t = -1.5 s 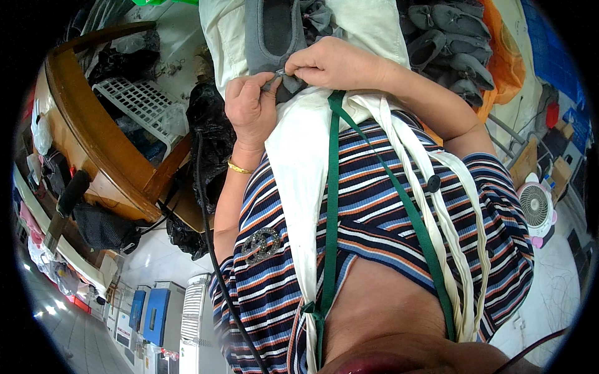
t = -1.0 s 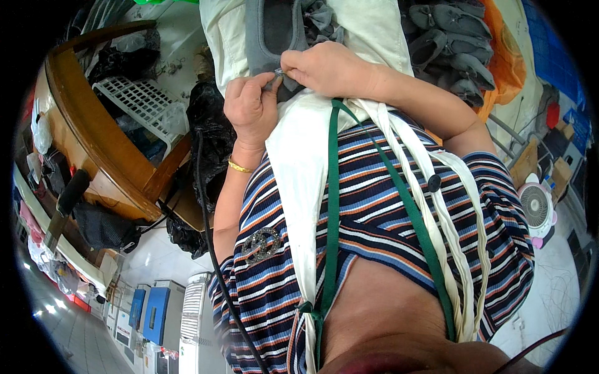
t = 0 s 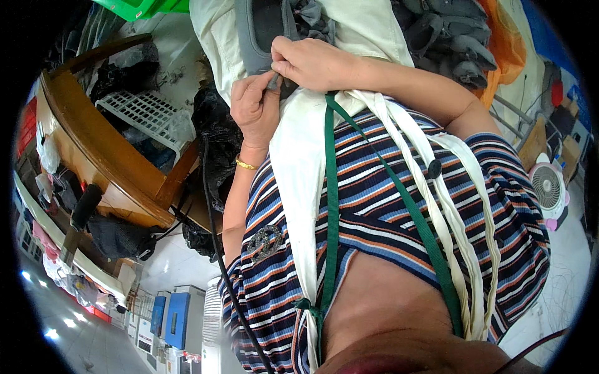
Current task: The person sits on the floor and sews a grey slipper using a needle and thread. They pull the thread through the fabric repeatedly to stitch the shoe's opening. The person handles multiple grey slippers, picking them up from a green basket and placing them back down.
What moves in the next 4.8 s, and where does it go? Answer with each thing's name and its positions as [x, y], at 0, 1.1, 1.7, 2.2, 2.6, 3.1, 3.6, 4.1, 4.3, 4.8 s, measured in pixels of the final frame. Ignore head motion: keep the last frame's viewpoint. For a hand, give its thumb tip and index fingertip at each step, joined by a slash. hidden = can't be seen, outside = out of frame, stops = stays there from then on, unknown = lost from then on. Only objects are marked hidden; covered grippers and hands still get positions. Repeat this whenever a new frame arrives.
grey slipper with bow: [265, 34] [270, 20] [267, 20] [268, 29] [276, 49] [273, 42] [210, 20] outside [258, 47] [259, 53]
sewing needle with thread: [274, 70] hidden [244, 20] [227, 18] [225, 10] [243, 16] outside outside outside [227, 7]
left hand: [277, 85]/[273, 74] [277, 86]/[279, 75] [280, 81]/[276, 69] [276, 77]/[272, 70] [275, 74]/[269, 74] [288, 87]/[266, 94] [143, 41]/[137, 33] unknown
right hand: [276, 66]/[283, 59] [270, 69]/[275, 64] [242, 23]/[256, 40] [227, 21]/[238, 36] [223, 10]/[228, 25] [246, 14]/[253, 30] outside outside outside [233, 7]/[241, 2]

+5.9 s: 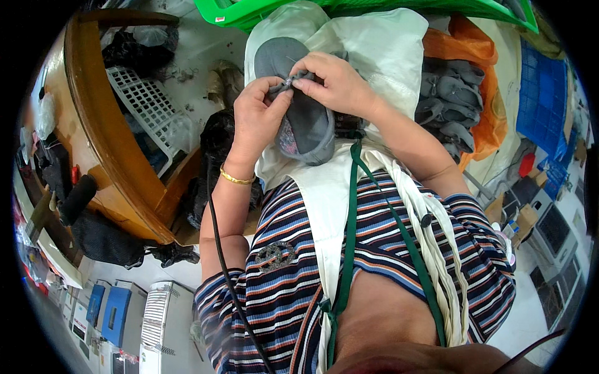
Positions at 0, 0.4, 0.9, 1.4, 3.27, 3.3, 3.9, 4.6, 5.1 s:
sewing needle with thread: [295, 68] hidden hidden hidden [321, 67] [313, 67] [297, 74] [292, 65] [292, 64]
left hand: [287, 91]/[282, 83] [285, 77]/[279, 76] [288, 79]/[281, 76] [274, 61]/[274, 63] [279, 57]/[274, 62] [279, 57]/[274, 63] [284, 57]/[280, 64] stops
right hand: [299, 84]/[297, 71] [296, 77]/[298, 66] [302, 79]/[302, 66] [312, 77]/[330, 83] [328, 70]/[321, 72] [322, 70]/[315, 73] [305, 76]/[305, 79] [303, 71]/[301, 66] [302, 70]/[299, 65]

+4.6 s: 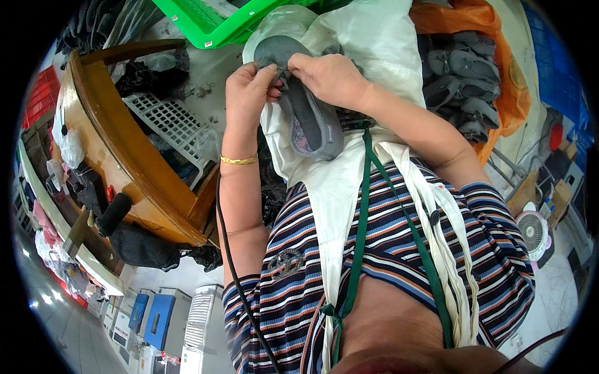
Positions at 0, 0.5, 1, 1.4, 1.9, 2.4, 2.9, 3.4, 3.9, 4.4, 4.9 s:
grey slipper with bow: [302, 98] [302, 99] [301, 99] [302, 99] [300, 100] [303, 102] [304, 103] [301, 98] [296, 94] [302, 96] [289, 101]
sewing needle with thread: [286, 69] [285, 69] [282, 69] [285, 68] [282, 69] [271, 63] [272, 22] [307, 16] [302, 61] [295, 76] [306, 72]
left hand: [274, 66]/[275, 74] [272, 65]/[274, 75] [270, 65]/[272, 74] [270, 66]/[275, 72] [270, 67]/[274, 72] [275, 66]/[278, 71] [277, 64]/[277, 71] [282, 67]/[271, 72] [261, 72]/[259, 63] [286, 78]/[291, 54] [271, 78]/[279, 59]
right hand: [298, 73]/[295, 69] [296, 73]/[292, 68] [294, 70]/[291, 66] [298, 72]/[293, 68] [293, 71]/[291, 68] [280, 63]/[285, 57] [268, 27]/[272, 41] [311, 17]/[309, 23] [310, 61]/[320, 56] [300, 83]/[320, 79] [311, 82]/[328, 84]

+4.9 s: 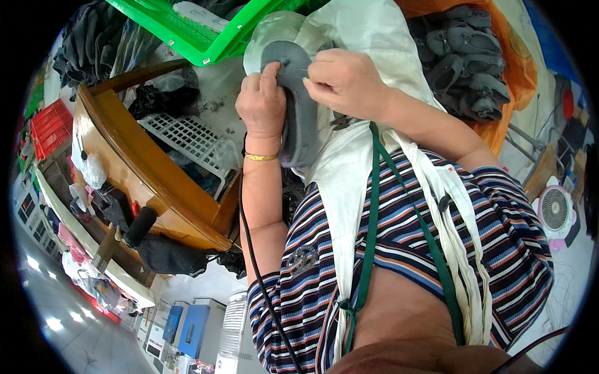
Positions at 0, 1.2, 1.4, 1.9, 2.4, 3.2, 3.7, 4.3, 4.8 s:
grey slipper with bow: [294, 103] [315, 117] [316, 115] [314, 117] [313, 115] [313, 115] [318, 104] [311, 103] [311, 104]
sewing needle with thread: [301, 73] [319, 84] [315, 80] [314, 74] [313, 68] [333, 65] hidden hidden hidden
left hand: [273, 83]/[276, 64] [313, 90]/[312, 94] [312, 91]/[308, 93] [307, 90]/[307, 88] [307, 88]/[295, 93] [313, 80]/[302, 59] [343, 133]/[339, 130] [350, 131]/[345, 128] [357, 134]/[351, 130]
right hand: [308, 81]/[324, 80] [328, 87]/[327, 81] [330, 82]/[327, 80] [313, 90]/[311, 85] [318, 70]/[318, 70] [340, 71]/[333, 68] [350, 117]/[352, 107] [352, 99]/[356, 97] [337, 92]/[347, 103]

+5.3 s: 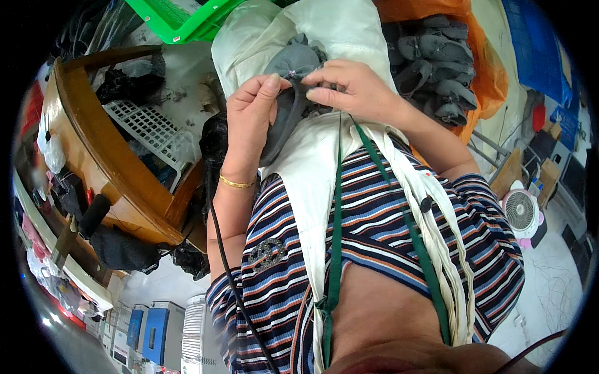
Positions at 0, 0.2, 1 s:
grey slipper with bow: [285, 101] [284, 105] [276, 92]
sewing needle with thread: [304, 92] [284, 76] hidden
left hand: [278, 80]/[289, 85] [286, 84]/[295, 86] [282, 93]/[291, 87]
right hand: [314, 94]/[310, 81] [290, 79]/[284, 82] [292, 77]/[294, 51]

